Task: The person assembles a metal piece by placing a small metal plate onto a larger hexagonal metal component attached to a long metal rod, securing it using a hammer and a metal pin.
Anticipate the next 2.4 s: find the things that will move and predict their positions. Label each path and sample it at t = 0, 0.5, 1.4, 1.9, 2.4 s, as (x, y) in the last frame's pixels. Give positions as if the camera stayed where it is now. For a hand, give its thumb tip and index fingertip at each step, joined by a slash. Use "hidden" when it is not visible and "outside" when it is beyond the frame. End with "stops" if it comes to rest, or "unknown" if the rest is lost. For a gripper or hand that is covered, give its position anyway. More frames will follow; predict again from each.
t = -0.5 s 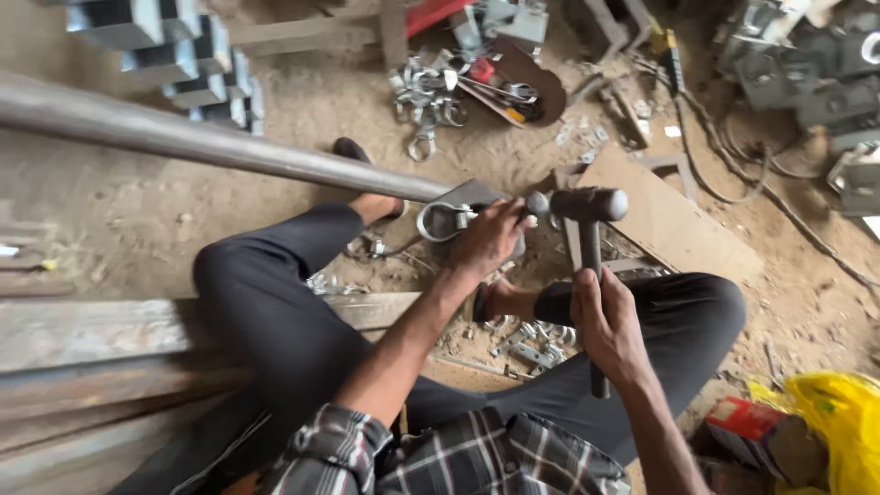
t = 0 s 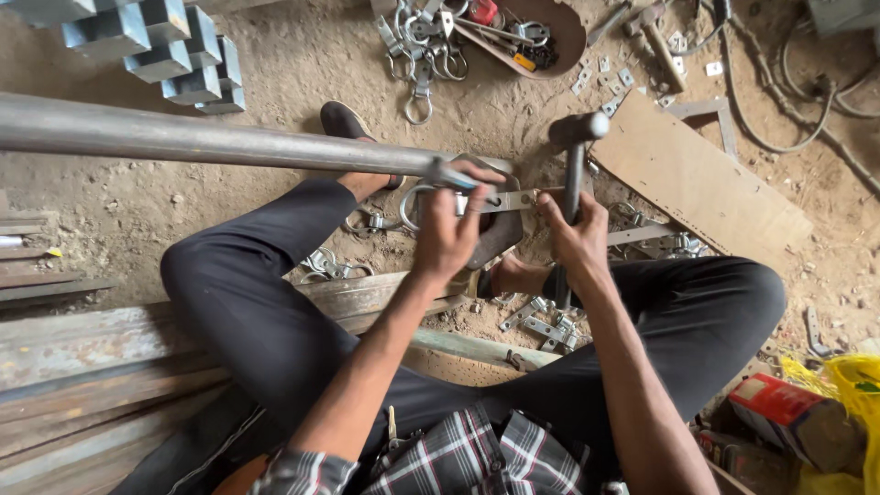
ball-peen hammer: (575, 168) (549, 165) (553, 167) stops
steel punch pin: (455, 179) (468, 172) (487, 173) (503, 177) (506, 176)
small metal plate with ring: (492, 202) (486, 196) (504, 195) (516, 193) (511, 194)
left hand: (477, 184)/(480, 181) (491, 180)/(487, 174) (514, 185)/(506, 178) (528, 186)/(520, 175) (528, 189)/(521, 179)

